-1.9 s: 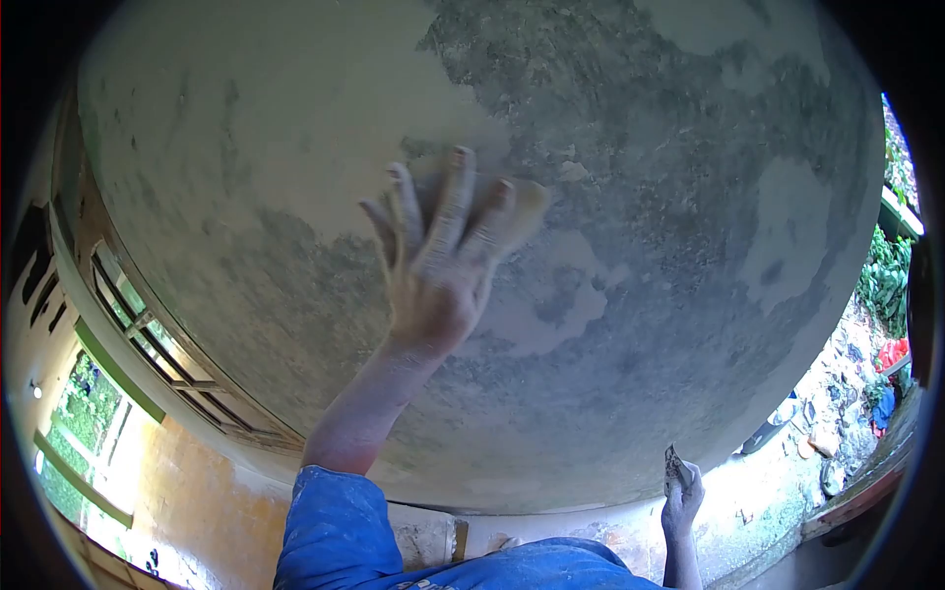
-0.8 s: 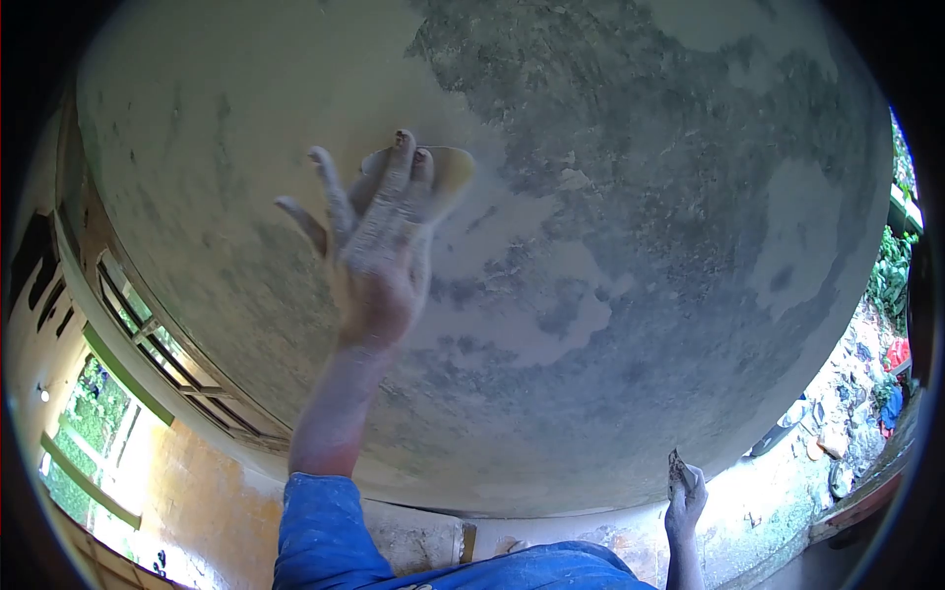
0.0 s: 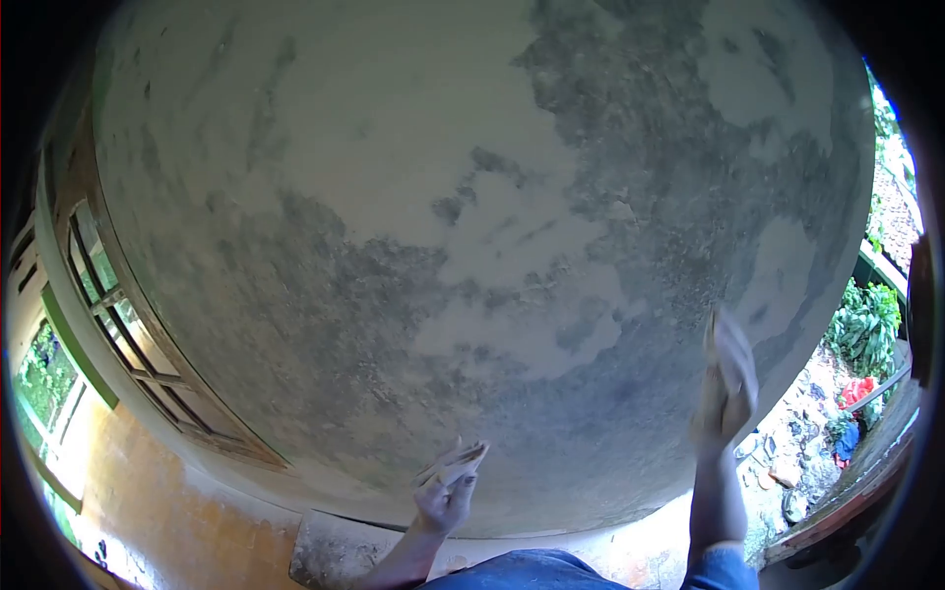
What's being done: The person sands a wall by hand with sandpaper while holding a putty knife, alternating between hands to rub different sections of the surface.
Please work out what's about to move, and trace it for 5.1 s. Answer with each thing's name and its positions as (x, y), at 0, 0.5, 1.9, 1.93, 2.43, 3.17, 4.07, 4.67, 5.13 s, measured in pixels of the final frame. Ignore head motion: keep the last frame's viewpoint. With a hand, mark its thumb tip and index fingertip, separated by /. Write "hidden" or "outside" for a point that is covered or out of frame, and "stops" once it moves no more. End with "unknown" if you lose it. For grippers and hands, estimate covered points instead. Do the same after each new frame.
round sandpaper sheet with white back: (459, 465) (342, 482) (301, 435) (303, 435) stops
folded sandpaper piece: (715, 336) (373, 276) (298, 211) (303, 201) outside outside (420, 49) (344, 149) (338, 74)
left hand: (474, 472)/(477, 460) (335, 479)/(336, 468) (300, 426)/(309, 421) (301, 426)/(310, 421) (312, 428)/(317, 423) (300, 426)/(308, 423) stops
right hand: (714, 360)/(713, 329) (411, 286)/(351, 285) (337, 154)/(297, 150) (339, 161)/(303, 162) (344, 50)/(290, 32) (439, 73)/(391, 36) (421, 104)/(409, 79) (361, 146)/(348, 142) (350, 127)/(322, 134)

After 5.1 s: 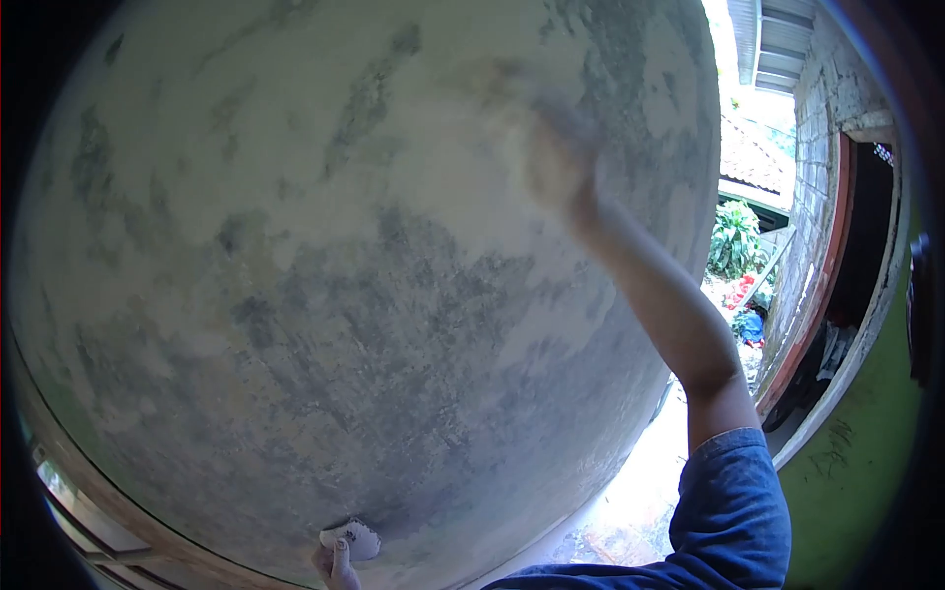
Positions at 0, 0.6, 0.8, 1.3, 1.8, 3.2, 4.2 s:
folded sandpaper piece: (495, 83) (501, 84) (491, 98) (423, 174) (494, 31) (476, 157) (479, 137)
right hand: (475, 138)/(458, 139) (515, 116)/(500, 83) (512, 124)/(488, 108) (453, 182)/(436, 187) (490, 70)/(479, 47) (508, 156)/(474, 159) (497, 173)/(462, 181)

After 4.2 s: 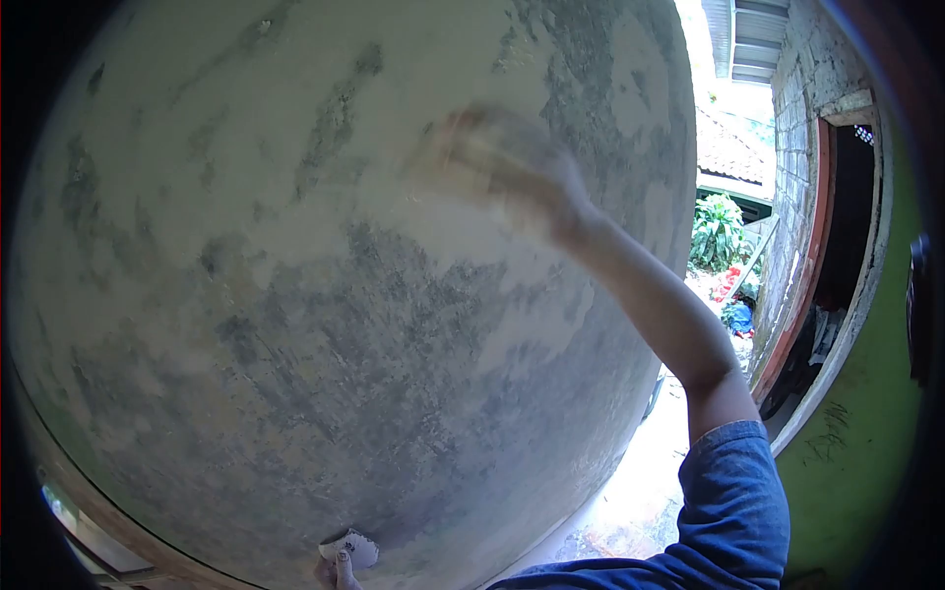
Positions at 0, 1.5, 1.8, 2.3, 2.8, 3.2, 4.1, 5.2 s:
round sandpaper sheet with white back: (351, 550) (397, 567) outside (429, 584) (434, 580) (449, 579) (496, 562) outside
folded sandpaper piece: (443, 150) (460, 43) (467, 41) (475, 44) (483, 69) (488, 8) (465, 54) outside
left hand: (337, 546)/(339, 541) (383, 569)/(379, 561) outside/(392, 583) (418, 589)/(411, 580) (423, 585)/(418, 577) (440, 583)/(431, 574) (487, 566)/(482, 558) outside
right hand: (463, 184)/(428, 194) (473, 64)/(463, 50) (489, 89)/(477, 83) (504, 38)/(492, 37) (502, 92)/(492, 101) (496, 49)/(491, 46) (480, 72)/(468, 60) outside

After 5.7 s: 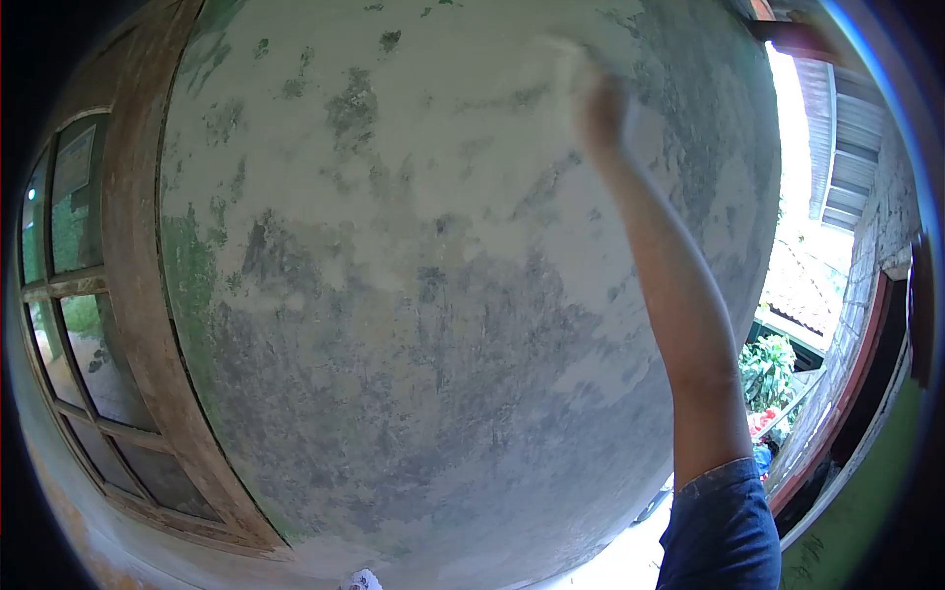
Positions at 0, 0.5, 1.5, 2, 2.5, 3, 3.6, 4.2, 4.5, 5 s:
folded sandpaper piece: (564, 50) (399, 136) (599, 37) (490, 55) (526, 45) (547, 44) (563, 26) (517, 42) (435, 92) (578, 49)
right hand: (577, 69)/(564, 55) (487, 87)/(466, 79) (581, 56)/(570, 45) (524, 73)/(507, 54) (543, 67)/(533, 54) (553, 64)/(546, 51) (547, 51)/(537, 37) (544, 60)/(519, 42) (518, 78)/(491, 59) (572, 82)/(559, 64)

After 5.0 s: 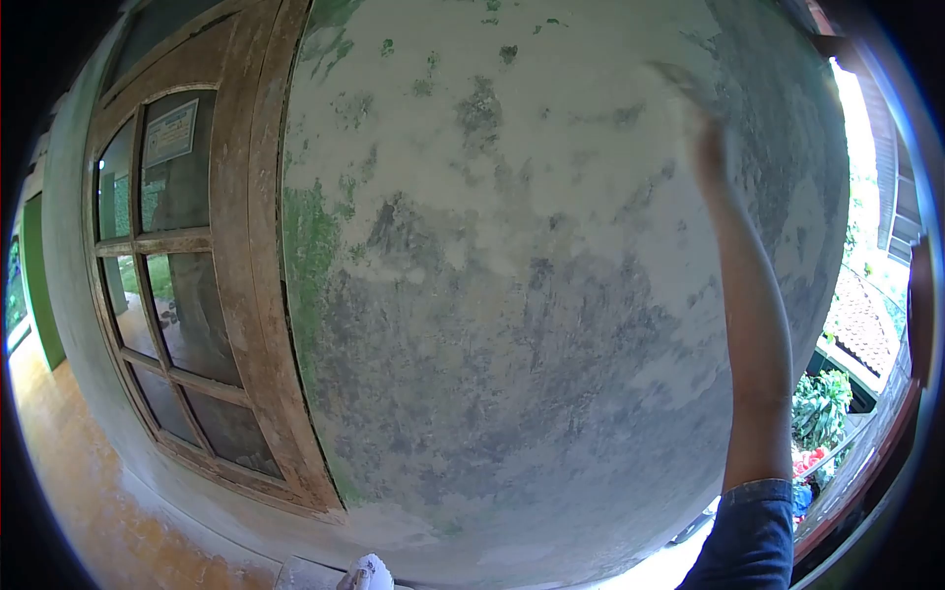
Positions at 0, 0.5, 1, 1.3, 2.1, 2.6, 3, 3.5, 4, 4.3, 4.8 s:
round sandpaper sheet with white back: (384, 569) (385, 569) (387, 569) (397, 568) (408, 573) (455, 569) (485, 579) outside outside outside outside
folded sandpaper piece: (669, 75) (603, 129) (695, 135) (687, 134) (731, 144) (685, 137) (730, 131) (689, 172) (734, 126) (730, 122) (646, 127)
right hand: (664, 106)/(654, 88) (625, 150)/(623, 129) (703, 148)/(694, 128) (700, 150)/(693, 136) (704, 153)/(698, 136) (703, 151)/(697, 137) (719, 151)/(709, 137) (715, 181)/(705, 170) (715, 151)/(710, 135) (714, 143)/(707, 126) (685, 146)/(678, 129)

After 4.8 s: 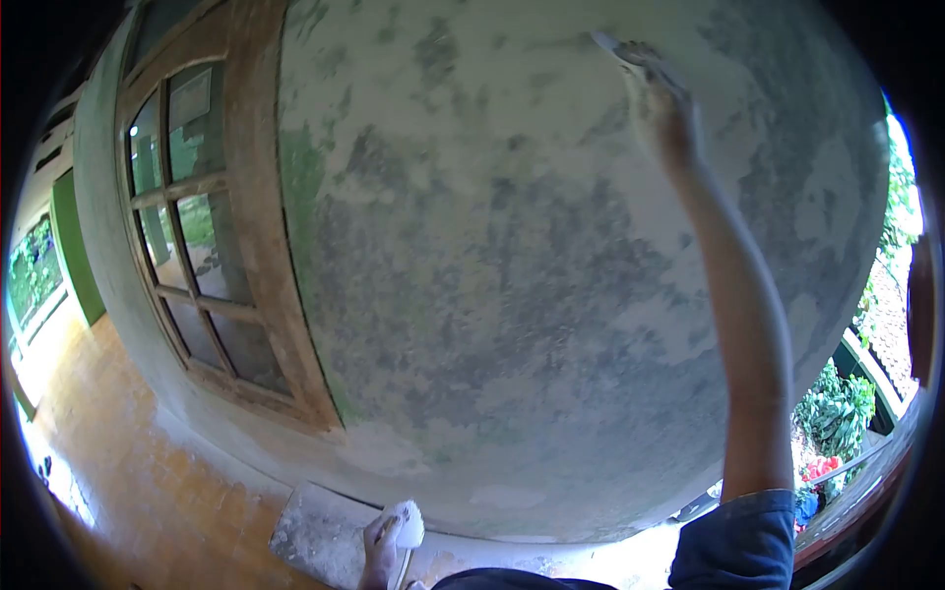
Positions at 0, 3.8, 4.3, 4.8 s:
round sandpaper sheet with white back: (406, 524) hidden hidden (380, 497)
folded sandpaper piece: (614, 49) (690, 56) (656, 54) (613, 54)
right hand: (661, 67)/(651, 49) (683, 80)/(675, 55) (672, 74)/(658, 57) (652, 73)/(645, 54)

